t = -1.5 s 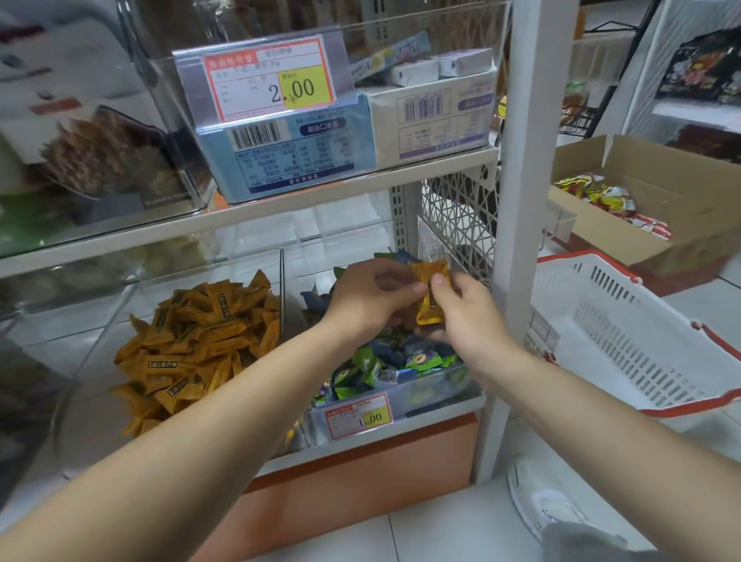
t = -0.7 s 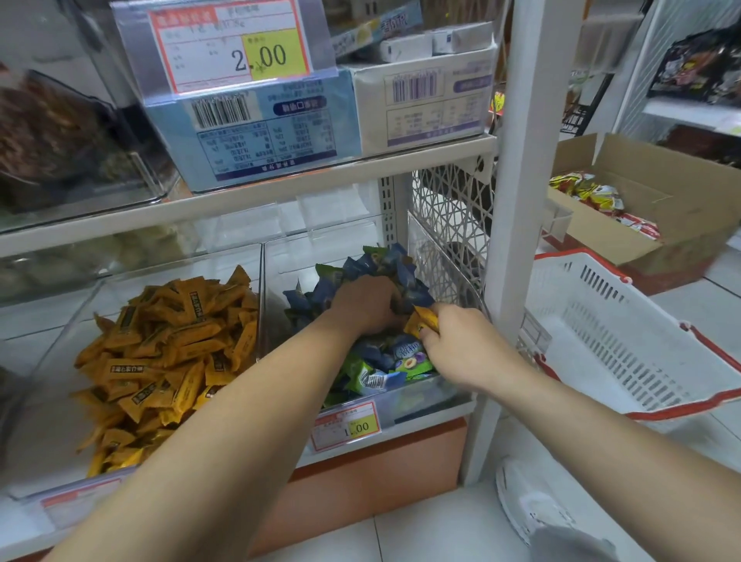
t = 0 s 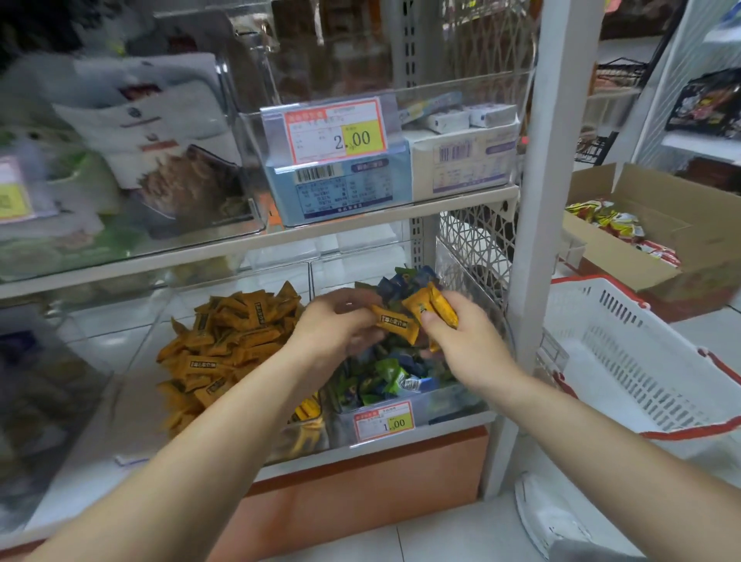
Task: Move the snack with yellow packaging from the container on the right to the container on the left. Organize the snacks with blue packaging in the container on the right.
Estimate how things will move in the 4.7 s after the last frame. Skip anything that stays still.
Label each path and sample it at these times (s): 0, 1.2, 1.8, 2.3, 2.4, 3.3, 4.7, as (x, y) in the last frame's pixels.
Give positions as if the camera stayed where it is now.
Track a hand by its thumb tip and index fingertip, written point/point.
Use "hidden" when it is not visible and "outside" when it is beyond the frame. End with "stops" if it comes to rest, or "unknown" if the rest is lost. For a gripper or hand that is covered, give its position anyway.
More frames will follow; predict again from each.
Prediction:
yellow snack packet: (396, 323) (234, 376) hidden hidden hidden hidden hidden
pile of blue and green snack packets: (391, 345) (391, 345) (391, 345) (398, 338) (396, 337) (409, 340) (409, 340)
left hand: (375, 314)/(380, 305) (229, 367)/(224, 350) (357, 373)/(356, 346) (361, 362)/(360, 352) (369, 359)/(367, 353) (399, 320)/(407, 320) (395, 313)/(398, 314)
right hand: (424, 309)/(418, 312) (339, 336)/(333, 317) (374, 393)/(383, 392) (425, 334)/(419, 316) (430, 323)/(422, 305) (427, 352)/(423, 320) (450, 305)/(442, 298)

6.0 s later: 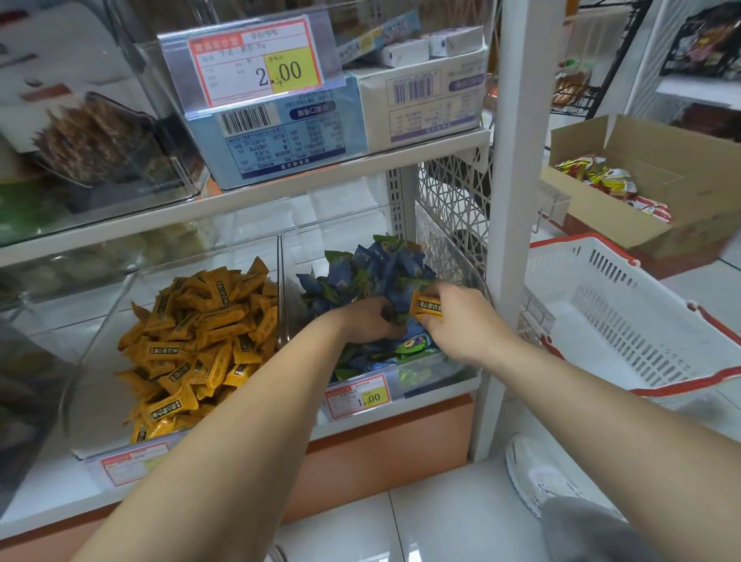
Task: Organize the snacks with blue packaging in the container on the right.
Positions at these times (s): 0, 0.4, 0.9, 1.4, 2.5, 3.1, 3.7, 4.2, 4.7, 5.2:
yellow snack packet: (427, 306) (425, 306) (430, 296) (410, 283) (286, 309) hidden hidden hidden hidden hidden
yellow snack packet: hidden hidden (361, 295) (352, 270) (260, 273) hidden hidden hidden hidden hidden
left hand: (405, 330)/(395, 326) (408, 330)/(396, 331) (383, 311)/(378, 294) (372, 274)/(363, 264) (298, 274)/(282, 255) (266, 380)/(267, 351) (400, 323)/(387, 322) (410, 320)/(403, 326) (372, 276)/(376, 273) (385, 285)/(385, 279)
right hand: (422, 315)/(425, 294) (422, 317)/(425, 295) (417, 304)/(424, 280) (396, 284)/(412, 269) (324, 313)/(325, 287) (361, 345)/(363, 328) (416, 341)/(437, 342) (406, 356)/(406, 327) (391, 294)/(391, 278) (380, 279)/(388, 262)

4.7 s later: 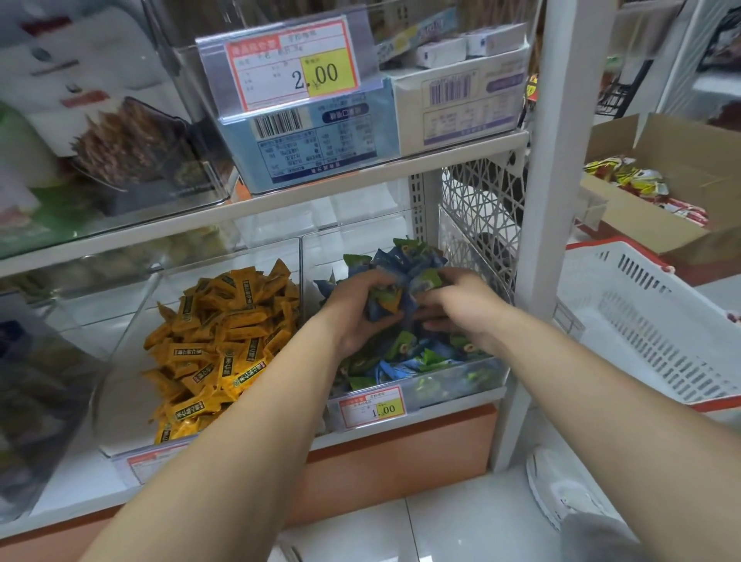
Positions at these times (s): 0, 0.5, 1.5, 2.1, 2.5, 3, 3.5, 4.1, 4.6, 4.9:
yellow snack packet: hidden (392, 319) (342, 297) hidden hidden hidden hidden hidden hidden hidden
left hand: (395, 281)/(399, 277) (410, 290)/(409, 284) (350, 289)/(339, 286) (376, 267)/(373, 265) (436, 267)/(434, 254) (439, 250)/(434, 243) (414, 230)/(414, 237) (224, 340)/(229, 340) (210, 376)/(204, 349) (206, 383)/(192, 349)
right hand: (414, 299)/(415, 282) (405, 284)/(412, 266) (395, 315)/(396, 291) (395, 334)/(414, 289) (400, 335)/(415, 301) (404, 337)/(422, 310) (404, 335)/(423, 307) (363, 350)/(370, 307) (250, 382)/(254, 362) (245, 378)/(256, 362)

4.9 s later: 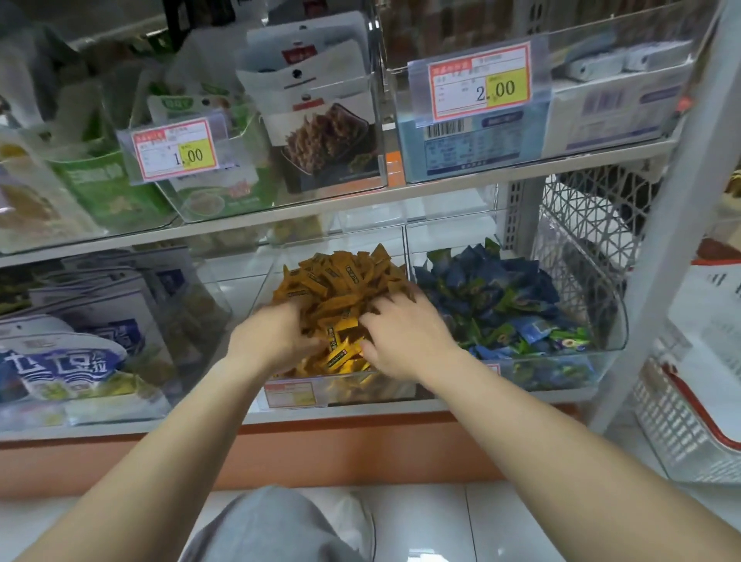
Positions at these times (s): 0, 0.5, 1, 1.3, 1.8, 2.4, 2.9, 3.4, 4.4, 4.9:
pile of blue and green snack packets: (496, 304) (480, 310) (485, 313) (482, 314) (488, 311) (487, 306) (481, 308) (478, 306) (484, 304) (491, 301)
left hand: (328, 337)/(315, 308) (430, 315)/(417, 269) (422, 316)/(413, 268) (428, 318)/(415, 267) (427, 322)/(415, 269) (427, 324)/(414, 270) (426, 323)/(414, 269) (430, 318)/(415, 268) (434, 289)/(431, 271) (505, 313)/(460, 318)
right hand: (362, 337)/(367, 326) (438, 291)/(435, 254) (453, 316)/(440, 293) (456, 306)/(450, 291) (444, 331)/(438, 307) (443, 362)/(432, 346) (449, 328)/(451, 326) (439, 326)/(438, 319) (514, 309)/(531, 282) (498, 308)/(501, 306)

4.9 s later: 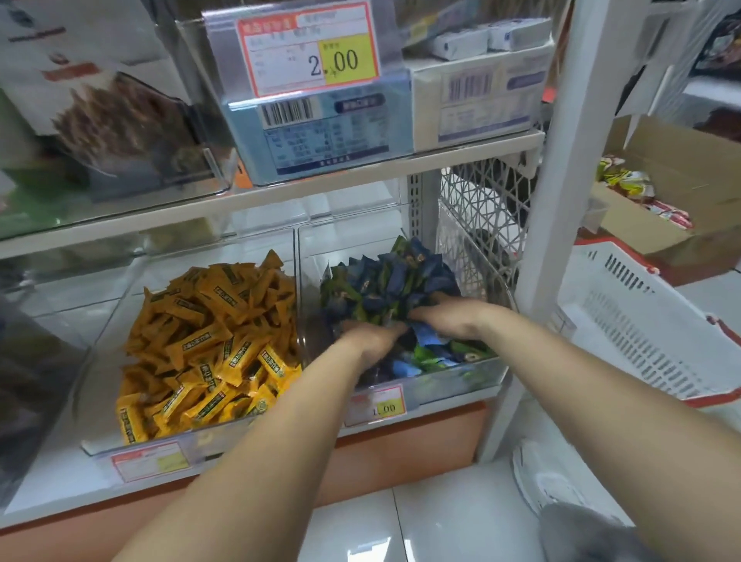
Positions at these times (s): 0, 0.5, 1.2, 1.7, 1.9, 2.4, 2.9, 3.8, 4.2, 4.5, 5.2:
pile of blue and green snack packets: (394, 307) (400, 303) (400, 319) (398, 303) (392, 306) (392, 306) (390, 308) (403, 310) (400, 303) (412, 319) (409, 327)
left hand: (408, 318)/(367, 327) (375, 269)/(402, 289) (365, 255)/(380, 274) (387, 321)/(384, 303) (395, 334)/(399, 320) (297, 288)/(297, 278) (367, 269)/(359, 251) (379, 233)/(390, 244) (382, 239)/(382, 242) (401, 315)/(396, 288) (390, 330)/(394, 311)
right hand: (402, 313)/(407, 309) (415, 269)/(396, 290) (424, 261)/(417, 256) (420, 330)/(447, 328) (421, 338)/(444, 331) (412, 322)/(421, 308) (407, 315)/(421, 290) (385, 227)/(385, 260) (392, 251)/(388, 243) (419, 312)/(407, 297) (378, 284)/(377, 277)

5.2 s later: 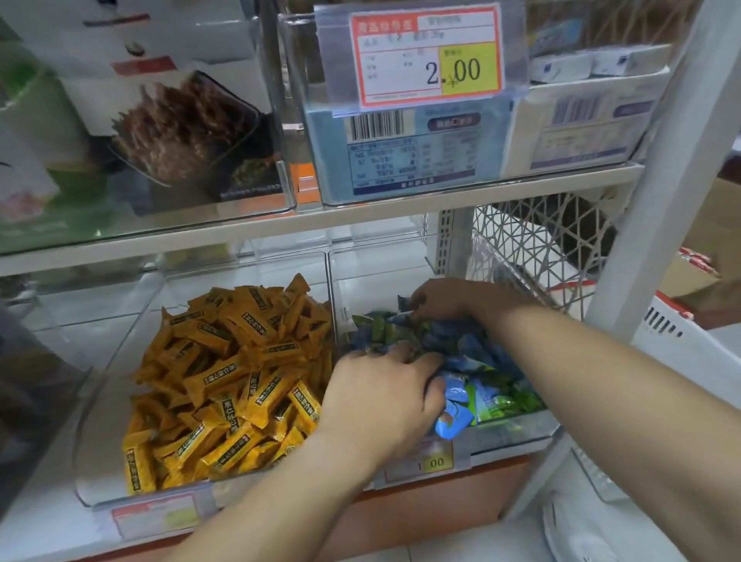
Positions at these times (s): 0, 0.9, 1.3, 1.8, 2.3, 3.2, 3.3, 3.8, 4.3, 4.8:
pile of blue and green snack packets: (446, 365) (441, 364) (457, 354) (430, 355) (434, 349) (429, 343) (427, 341) (434, 342) (431, 360) (426, 337)
left hand: (441, 371)/(440, 349) (304, 329)/(297, 307) (451, 339)/(413, 314) (430, 302)/(420, 322) (420, 253)/(428, 278) (438, 410)/(430, 349) (436, 400)/(425, 332) (443, 362)/(437, 360) (393, 332)/(393, 304) (355, 366)/(337, 321)
right hand: (411, 316)/(408, 308) (491, 348)/(493, 314) (465, 344)/(475, 329) (428, 300)/(426, 321) (465, 274)/(447, 287) (457, 397)/(446, 388) (451, 389)/(444, 371) (450, 399)/(444, 356) (439, 342)/(420, 330) (370, 445)/(367, 413)

